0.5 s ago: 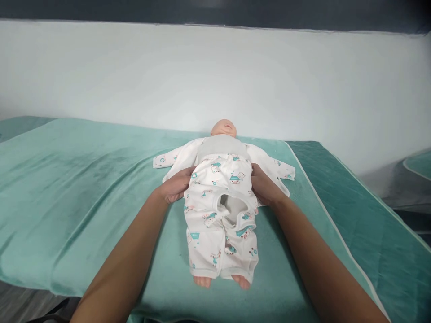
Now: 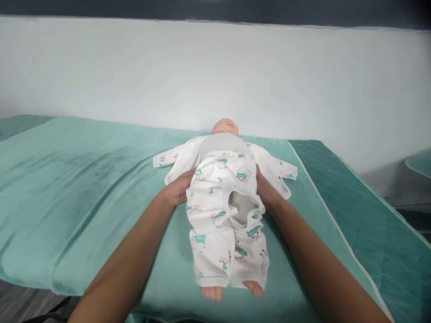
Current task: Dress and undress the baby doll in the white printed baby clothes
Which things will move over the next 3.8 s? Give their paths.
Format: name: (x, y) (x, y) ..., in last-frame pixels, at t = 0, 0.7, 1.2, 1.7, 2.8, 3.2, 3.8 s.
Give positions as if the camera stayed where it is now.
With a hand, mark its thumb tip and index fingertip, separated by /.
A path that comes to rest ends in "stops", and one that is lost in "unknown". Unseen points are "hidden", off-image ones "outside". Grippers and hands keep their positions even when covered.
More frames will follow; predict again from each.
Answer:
white printed baby pants: (226, 215) (226, 213) (225, 213) (222, 214) (222, 215) (221, 209) (220, 204)
left hand: (211, 183)/(216, 170) (210, 181)/(214, 166) (209, 171)/(204, 168) (206, 170)/(203, 166) (205, 162)/(199, 166) (202, 141)/(198, 147) (212, 148)/(206, 152)

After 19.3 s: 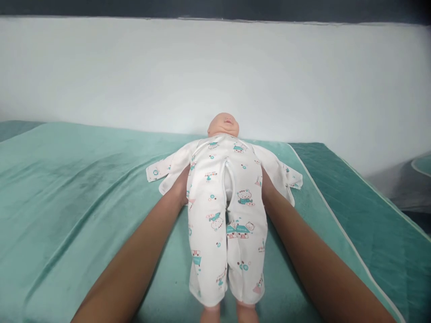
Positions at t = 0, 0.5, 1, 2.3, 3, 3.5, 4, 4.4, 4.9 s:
white printed baby pants: (226, 217) (226, 214) (227, 212) (222, 212) (223, 208) (229, 229) (228, 238) (231, 277) (231, 240)
right hand: (246, 160)/(240, 162) (241, 168)/(244, 170) (245, 165)/(243, 169) (232, 142)/(237, 148) (246, 157)/(239, 150) (235, 287)/(232, 272) (226, 291)/(221, 290) outside (262, 297)/(255, 297)

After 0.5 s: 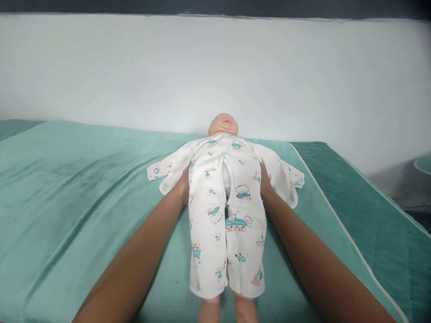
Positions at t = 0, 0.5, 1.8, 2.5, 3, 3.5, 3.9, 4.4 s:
white printed baby pants: (226, 213) (227, 211) (222, 211) (223, 207) (229, 227) (228, 235) (230, 274) (230, 237)
right hand: (242, 166)/(244, 169) (245, 163)/(243, 167) (232, 140)/(237, 147) (247, 156)/(239, 149) (234, 284)/(231, 269) (226, 288)/(221, 287) outside (261, 295)/(254, 295)

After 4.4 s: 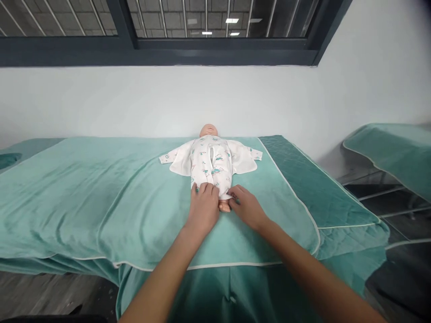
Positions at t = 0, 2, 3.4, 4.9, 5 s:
white printed baby pants: (211, 168) (212, 176) (211, 182) stops
left hand: (215, 200)/(220, 198) (198, 175)/(198, 174) (171, 164)/(170, 168) (205, 135)/(206, 137) (205, 134)/(205, 136)
right hand: (232, 200)/(228, 200) (226, 178)/(220, 178) (219, 138)/(221, 146) (208, 141)/(206, 137) (208, 140)/(207, 137)

